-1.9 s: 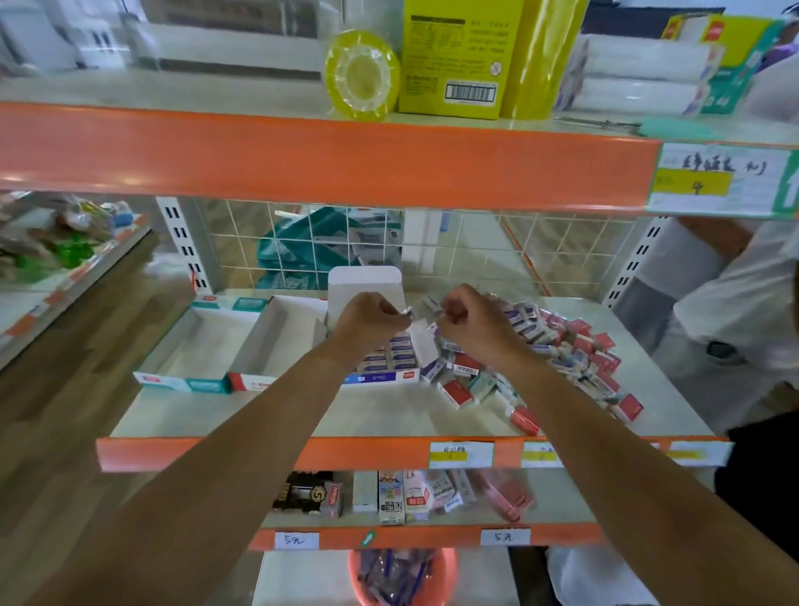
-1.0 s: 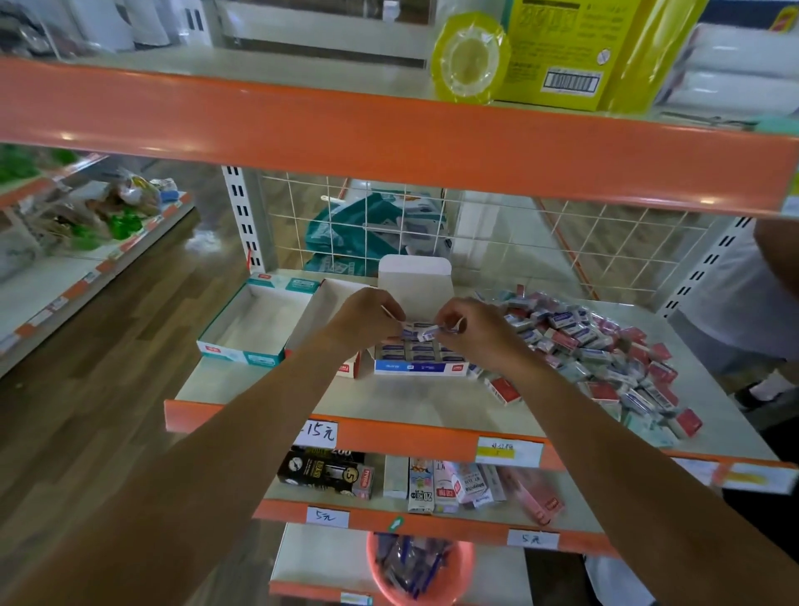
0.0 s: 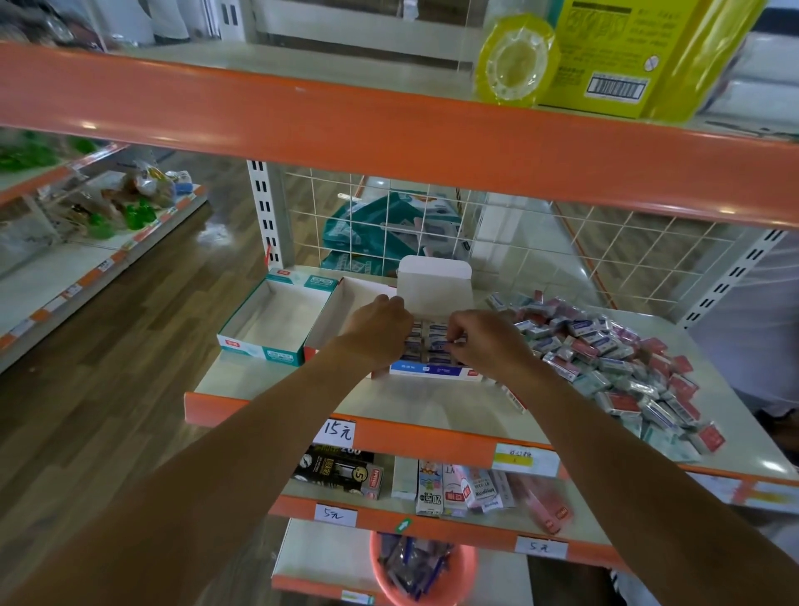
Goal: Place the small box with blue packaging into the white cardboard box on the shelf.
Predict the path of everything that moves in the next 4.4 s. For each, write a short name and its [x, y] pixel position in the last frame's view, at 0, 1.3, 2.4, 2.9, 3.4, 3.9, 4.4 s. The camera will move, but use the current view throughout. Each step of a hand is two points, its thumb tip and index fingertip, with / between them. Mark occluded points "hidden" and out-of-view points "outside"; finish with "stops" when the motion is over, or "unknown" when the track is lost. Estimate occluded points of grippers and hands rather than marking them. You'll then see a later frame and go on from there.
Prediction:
small blue-and-white eraser box: hidden hidden hidden hidden [517, 321] [471, 322] [435, 333]
small blue-and-white eraser box: hidden hidden hidden [549, 334] [543, 321] [502, 322] [459, 337]
left hand: [411, 336]/[410, 318] [488, 315]/[476, 279] [536, 341]/[525, 339] [546, 342]/[537, 327] [522, 336]/[523, 317] [476, 334]/[476, 322] [433, 335]/[432, 326]
right hand: [448, 346]/[452, 341] [501, 325]/[511, 294] [552, 352]/[553, 350] [558, 355]/[548, 346] [542, 324]/[555, 318] [500, 336]/[500, 316] [464, 343]/[462, 328]

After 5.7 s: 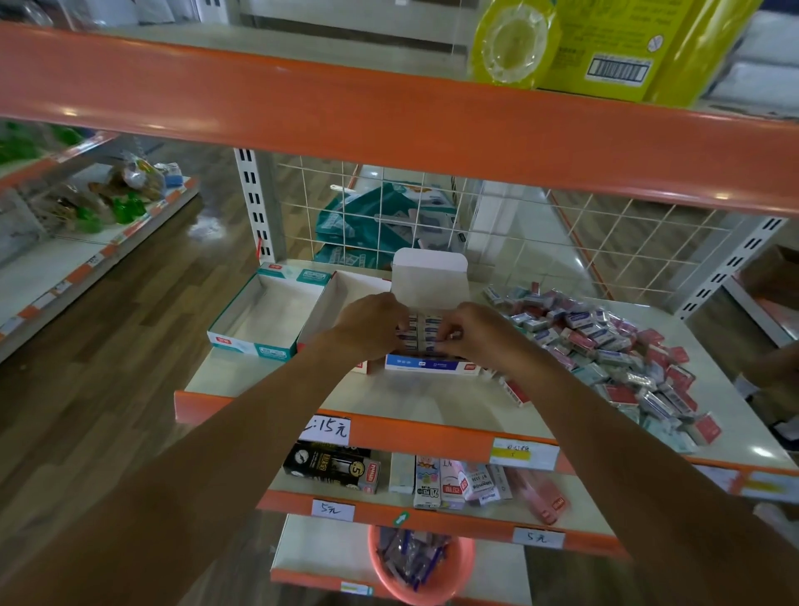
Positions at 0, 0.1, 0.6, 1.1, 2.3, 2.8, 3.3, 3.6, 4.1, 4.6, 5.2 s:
small blue-and-white eraser box: hidden hidden hidden hidden hidden [545, 321] [502, 291] [449, 305] [412, 345] hidden hidden
small blue-and-white eraser box: hidden hidden hidden hidden hidden [566, 314] [539, 301] [495, 322] [450, 341] [437, 346] [440, 350]
left hand: [413, 335]/[406, 320] [412, 335]/[407, 321] [428, 324]/[419, 309] [498, 305]/[499, 292] [542, 328]/[534, 322] [536, 330]/[527, 331] [520, 308]/[515, 293] [459, 314]/[459, 311] [426, 335]/[415, 325] [417, 343]/[412, 322] [411, 346]/[417, 332]
right hand: [440, 348]/[441, 343] [440, 344]/[440, 341] [439, 333]/[440, 322] [526, 325]/[527, 306] [581, 328]/[578, 303] [570, 319]/[562, 296] [531, 311]/[540, 306] [501, 318]/[501, 309] [458, 336]/[459, 329] [447, 335]/[447, 339] [447, 343]/[447, 343]

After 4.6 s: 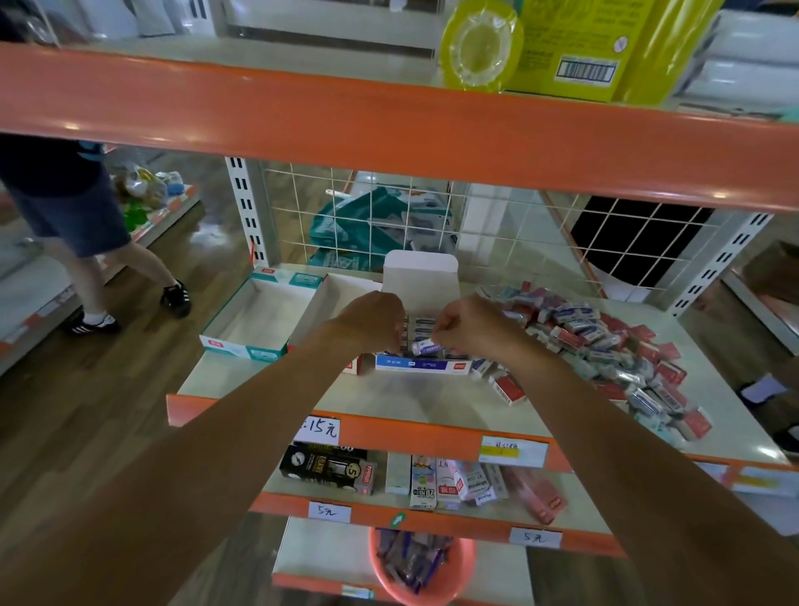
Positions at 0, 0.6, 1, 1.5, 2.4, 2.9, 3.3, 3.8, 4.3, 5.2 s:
small blue-and-white eraser box: hidden hidden hidden hidden hidden hidden hidden hidden [588, 325] [457, 313]
small blue-and-white eraser box: hidden hidden hidden hidden hidden hidden hidden hidden [631, 330] [486, 313]
left hand: [406, 344]/[401, 323] [401, 347]/[407, 333] [401, 341]/[405, 325] [399, 346]/[401, 325] [463, 309]/[467, 296] [551, 323]/[563, 304] [583, 347]/[584, 345] [591, 352]/[591, 346] [598, 339]/[585, 339] [456, 312]/[446, 301]
right hand: [435, 335]/[436, 339] [436, 343]/[437, 343] [434, 350]/[437, 345] [430, 351]/[430, 338] [496, 321]/[496, 301] [592, 342]/[598, 322] [629, 366]/[624, 371] [631, 375]/[632, 373] [623, 336]/[618, 318] [486, 322]/[486, 303]

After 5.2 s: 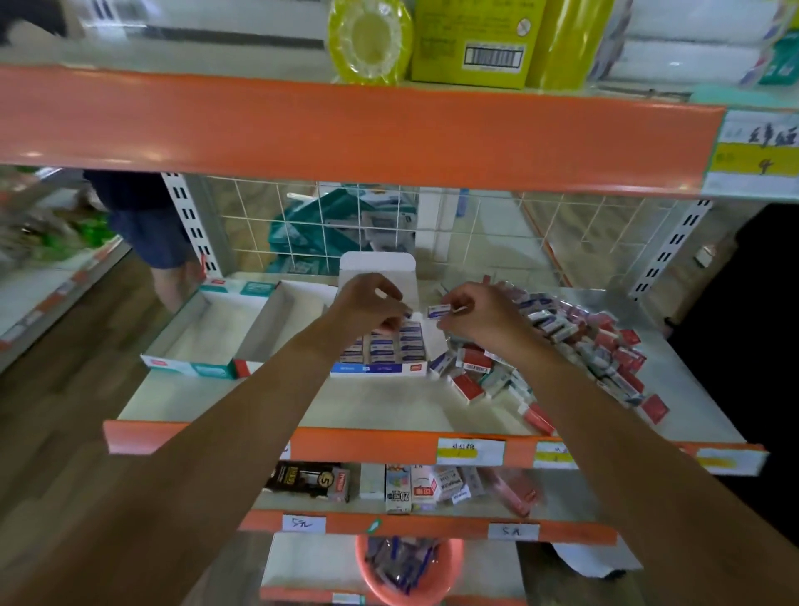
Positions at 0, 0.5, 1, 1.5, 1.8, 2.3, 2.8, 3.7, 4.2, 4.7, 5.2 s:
small blue-and-white eraser box: [411, 314] [388, 316] [386, 322] [390, 324] hidden hidden hidden hidden hidden hidden hidden
small blue-and-white eraser box: [438, 311] [411, 319] [403, 318] [409, 322] stops
small blue-and-white eraser box: hidden hidden hidden hidden hidden hidden hidden hidden [622, 390] [635, 390] [598, 357]
left hand: [409, 312]/[399, 302] [394, 316]/[385, 308] [384, 315]/[379, 313] [378, 322]/[381, 314] [402, 322]/[404, 314] [403, 319]/[400, 316] [410, 318]/[405, 306] [539, 358]/[546, 336] [591, 379]/[600, 363] [597, 390]/[594, 376] [580, 366]/[572, 343]
right hand: [441, 320]/[441, 301] [418, 317]/[419, 313] [413, 319]/[413, 316] [410, 321]/[407, 319] [424, 311]/[419, 312] [418, 326]/[417, 321] [428, 322]/[429, 298] [573, 374]/[579, 346] [629, 411]/[634, 387] [638, 388]/[640, 376] [595, 354]/[595, 346]

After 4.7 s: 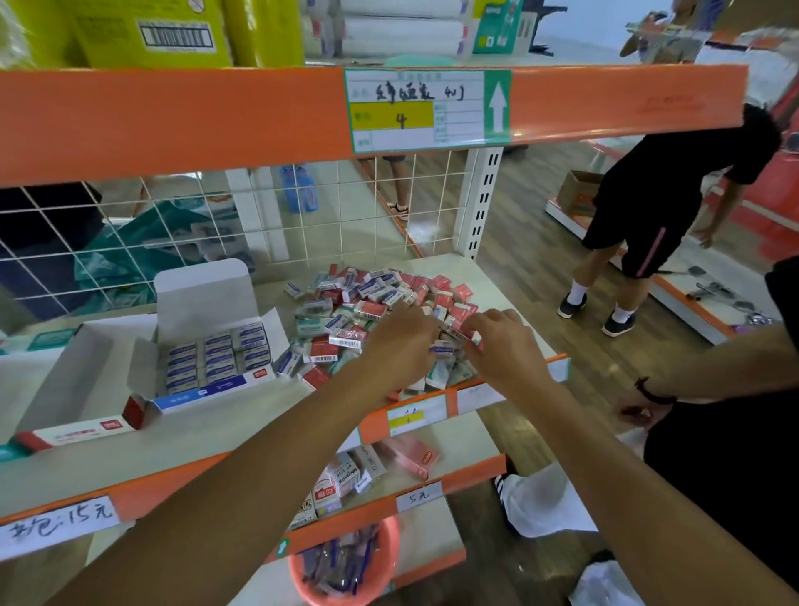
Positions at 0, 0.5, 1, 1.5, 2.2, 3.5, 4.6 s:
small blue-and-white eraser box: hidden [410, 326] [361, 319] [248, 330] [210, 346] hidden hidden
small blue-and-white eraser box: [464, 337] [431, 317] [409, 299] [301, 317] [240, 338] hidden hidden
left hand: [431, 347]/[428, 335] [410, 330]/[404, 311] [361, 328]/[352, 327] [232, 331]/[239, 328] [203, 345]/[202, 330] [251, 345]/[243, 342] [235, 343]/[238, 347]
right hand: [465, 336]/[467, 324] [426, 315]/[429, 308] [408, 295]/[403, 280] [307, 323]/[298, 317] [257, 346]/[254, 352] [272, 320]/[268, 322] [280, 375]/[275, 359]

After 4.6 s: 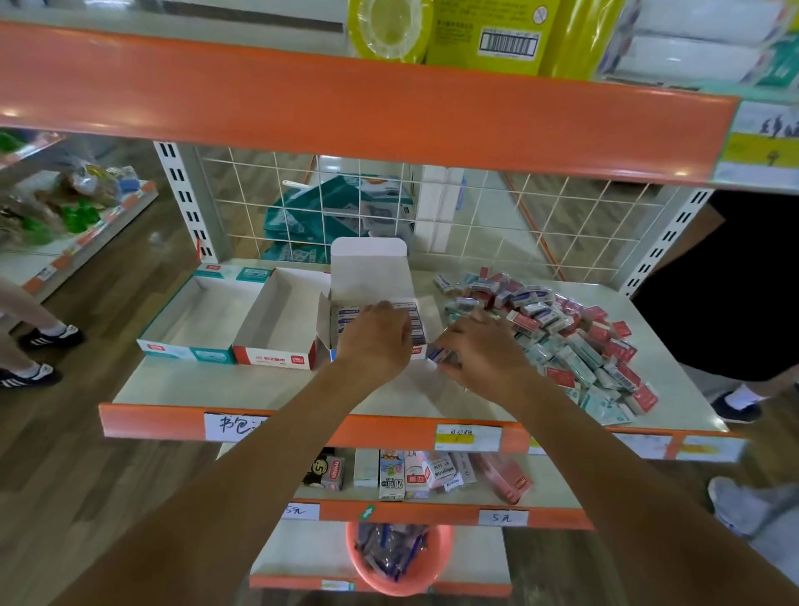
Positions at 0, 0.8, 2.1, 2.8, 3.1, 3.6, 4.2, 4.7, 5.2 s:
small blue-and-white eraser box: [438, 355] [419, 314] [408, 319] hidden hidden hidden hidden hidden hidden
small blue-and-white eraser box: hidden hidden hidden hidden hidden hidden hidden [461, 280] [383, 284]
small blue-and-white eraser box: hidden hidden hidden hidden hidden hidden [491, 320] [485, 285] [422, 298]
left hand: [406, 320]/[404, 324] [384, 328]/[382, 315] [385, 327]/[382, 317] [388, 332]/[386, 320] [392, 324]/[390, 317] [450, 286]/[455, 284] [470, 300]/[467, 297] [453, 288]/[454, 279] [391, 300]/[392, 277]
right hand: [434, 360]/[429, 343] [417, 314]/[419, 306] [412, 336]/[408, 315] [409, 335]/[401, 319] [407, 334]/[403, 317] [484, 302]/[471, 289] [491, 326]/[485, 313] [474, 294]/[477, 274] [423, 288]/[427, 284]

